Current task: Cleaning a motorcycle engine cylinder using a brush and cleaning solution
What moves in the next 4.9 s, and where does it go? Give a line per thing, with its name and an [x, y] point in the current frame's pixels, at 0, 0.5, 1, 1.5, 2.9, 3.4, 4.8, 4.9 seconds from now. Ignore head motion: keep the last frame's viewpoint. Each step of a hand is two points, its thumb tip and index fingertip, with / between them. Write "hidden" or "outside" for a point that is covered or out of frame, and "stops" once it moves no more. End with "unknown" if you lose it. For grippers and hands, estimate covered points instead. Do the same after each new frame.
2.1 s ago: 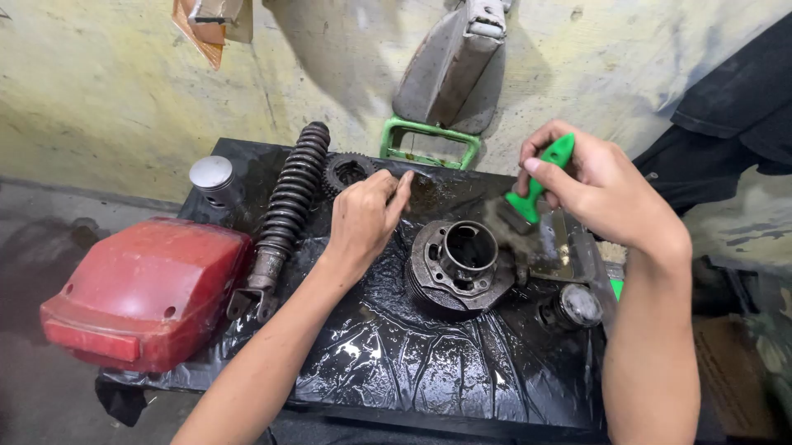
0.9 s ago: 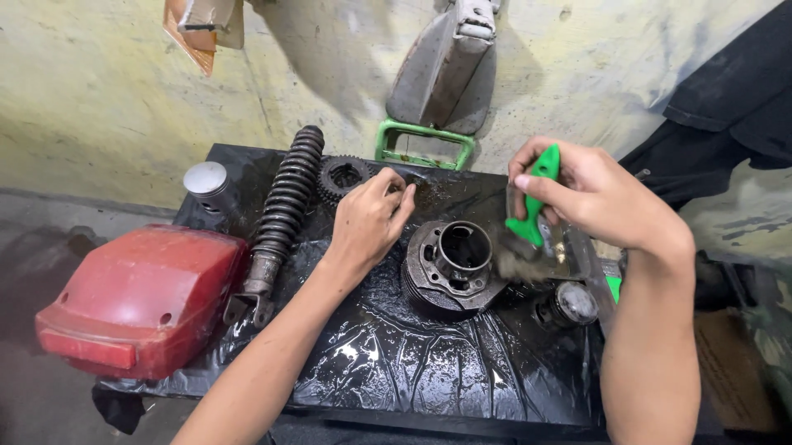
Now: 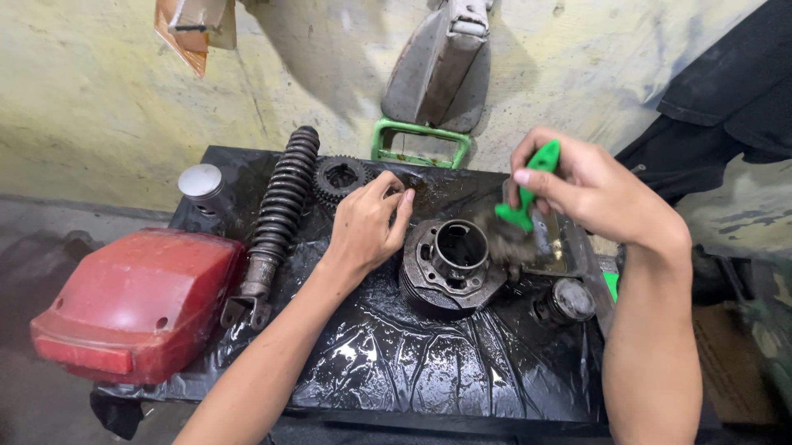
green-handled paintbrush: [520, 208] [524, 217] [526, 246] [529, 227] [520, 259] [521, 256] [442, 271] [467, 285]
right hand: [516, 177]/[514, 180] [520, 179]/[518, 185] [508, 213]/[510, 218] [515, 196]/[526, 193] [527, 250]/[527, 258] [512, 245]/[525, 252] [457, 272]/[459, 278] [471, 278]/[474, 283]

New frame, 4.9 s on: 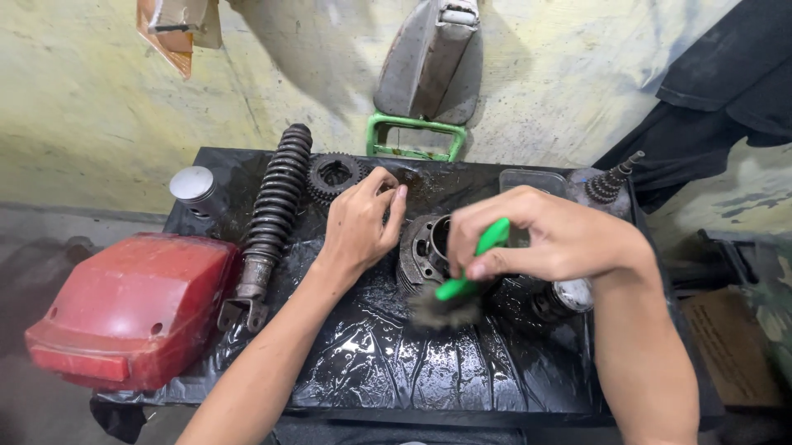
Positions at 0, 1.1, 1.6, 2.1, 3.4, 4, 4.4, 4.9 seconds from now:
green-handled paintbrush: [459, 282] [452, 271] [429, 235] [442, 239] [446, 206] [448, 211] [447, 196] [440, 209]
left hand: [405, 190]/[395, 207] [397, 184]/[387, 198] [391, 182]/[384, 176] [400, 193]/[374, 210] [377, 162]/[403, 159] [417, 62]/[455, 114] [431, 78]/[435, 126] [411, 85]/[408, 138]
right hand: [463, 275]/[467, 280] [469, 275]/[474, 277] [465, 245]/[457, 256] [466, 244]/[459, 248] [461, 185]/[457, 171] [462, 184]/[463, 170] [466, 177]/[466, 145] [455, 185]/[453, 160]

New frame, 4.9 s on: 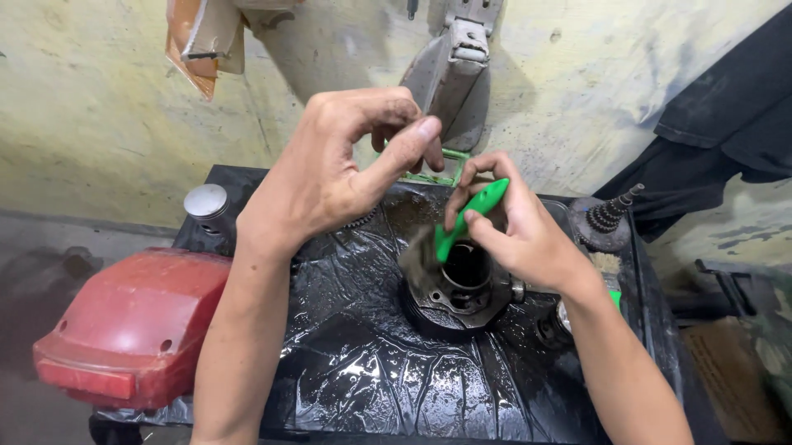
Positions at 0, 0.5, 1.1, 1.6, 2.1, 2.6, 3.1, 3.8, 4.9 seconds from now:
green-handled paintbrush: [450, 235] [450, 229] [455, 221] [458, 215] [457, 205] [456, 230] [457, 239] [448, 254] [461, 259]
left hand: [436, 123]/[428, 169] [440, 135]/[419, 178] [472, 205]/[444, 220] [480, 215]/[441, 218] [478, 203]/[437, 214] [449, 184]/[411, 195] [362, 212]/[346, 216] [351, 226]/[335, 230] [349, 220]/[335, 226]
right hand: [466, 212]/[465, 189] [465, 214]/[463, 194] [462, 216]/[454, 189] [468, 210]/[455, 188] [463, 195]/[459, 173] [455, 217]/[448, 202] [460, 215]/[454, 209] [444, 235]/[434, 234] [454, 234]/[449, 236]

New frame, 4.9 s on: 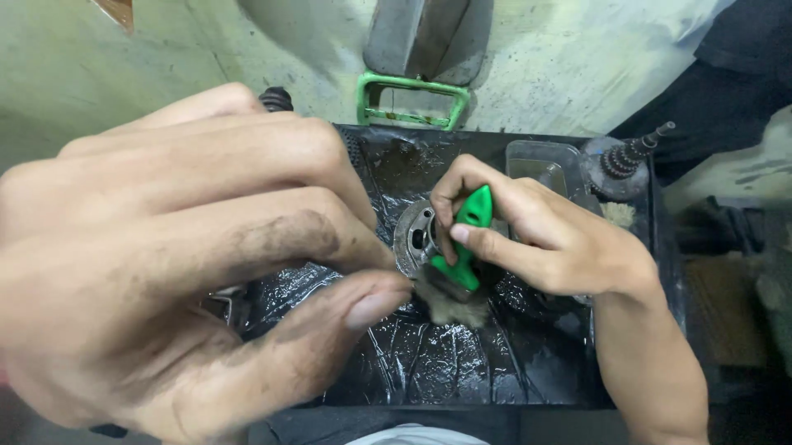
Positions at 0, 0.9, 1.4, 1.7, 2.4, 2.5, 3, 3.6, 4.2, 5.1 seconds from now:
green-handled paintbrush: [462, 262] [472, 274] [474, 277] [471, 273] [474, 273] [459, 267] [459, 269] [466, 265] [507, 265] [556, 212]
left hand: [328, 193]/[312, 200] [441, 116]/[391, 142] [470, 133]/[462, 123] [461, 118]/[455, 115] [422, 180]/[434, 197] [417, 178]/[433, 196] [407, 186]/[432, 198] [394, 172]/[431, 198] [390, 180]/[427, 202] [396, 181]/[429, 200]
right hand: [452, 234]/[446, 230] [455, 235]/[458, 234] [459, 245]/[454, 239] [461, 239]/[454, 235] [464, 240]/[455, 232] [460, 234]/[450, 224] [460, 237]/[451, 228] [481, 236]/[462, 223] [546, 227]/[528, 216] [591, 146]/[581, 140]

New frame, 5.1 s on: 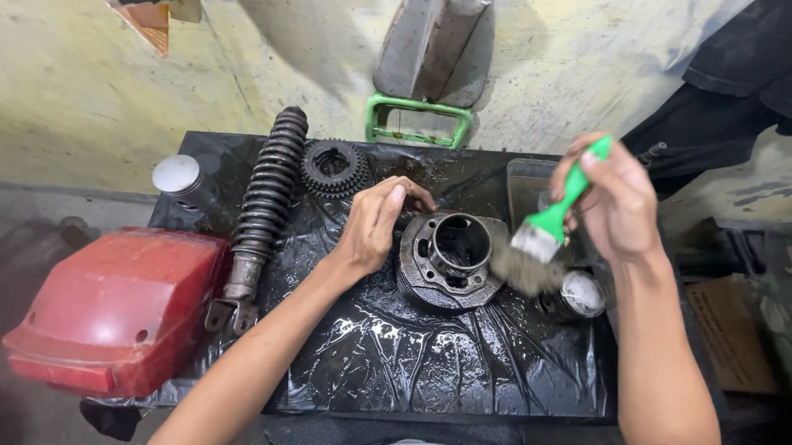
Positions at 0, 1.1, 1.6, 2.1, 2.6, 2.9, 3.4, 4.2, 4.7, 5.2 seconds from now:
green-handled paintbrush: [549, 220] [547, 213] [552, 219] [557, 218] [536, 229] [547, 219] [524, 244] [472, 295] [465, 280] [460, 328]
right hand: [580, 160]/[571, 155] [588, 149]/[577, 144] [580, 157]/[583, 161] [577, 159]/[573, 154] [551, 169]/[545, 160] [562, 163]/[563, 160] [532, 179]/[529, 175] [528, 282]/[518, 277] [528, 269]/[517, 269] [493, 353]/[484, 335]

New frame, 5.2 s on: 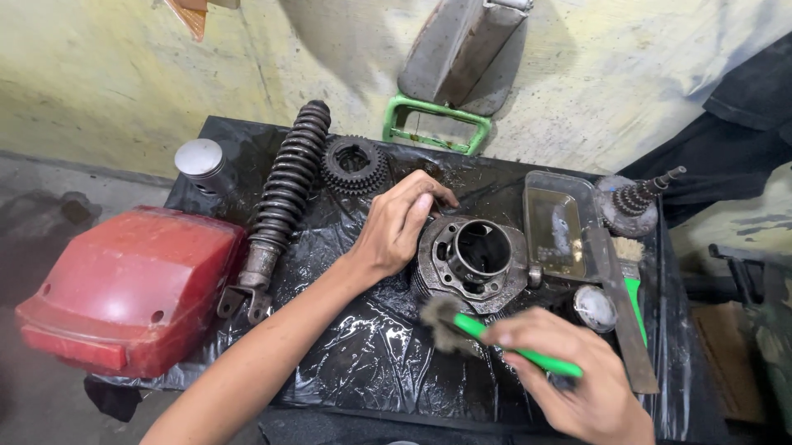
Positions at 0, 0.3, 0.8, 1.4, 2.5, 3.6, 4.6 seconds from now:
green-handled paintbrush: [483, 333] [526, 362] [589, 345] [582, 352] [609, 329] [578, 315] [540, 251]
metal engine cylinder block: [469, 266] [469, 266] [469, 266] [469, 266] [469, 266] [467, 271] [475, 282]
left hand: [428, 195]/[452, 206] [428, 196]/[452, 206] [429, 197]/[454, 206] [426, 199]/[452, 206] [425, 198]/[451, 205] [422, 195]/[443, 210] [439, 207]/[438, 269]
right hand: [515, 360]/[509, 341] [554, 396]/[547, 383] [647, 378]/[653, 368] [654, 373]/[657, 361] [673, 366]/[686, 362] [614, 353]/[618, 350] [576, 275]/[573, 273]

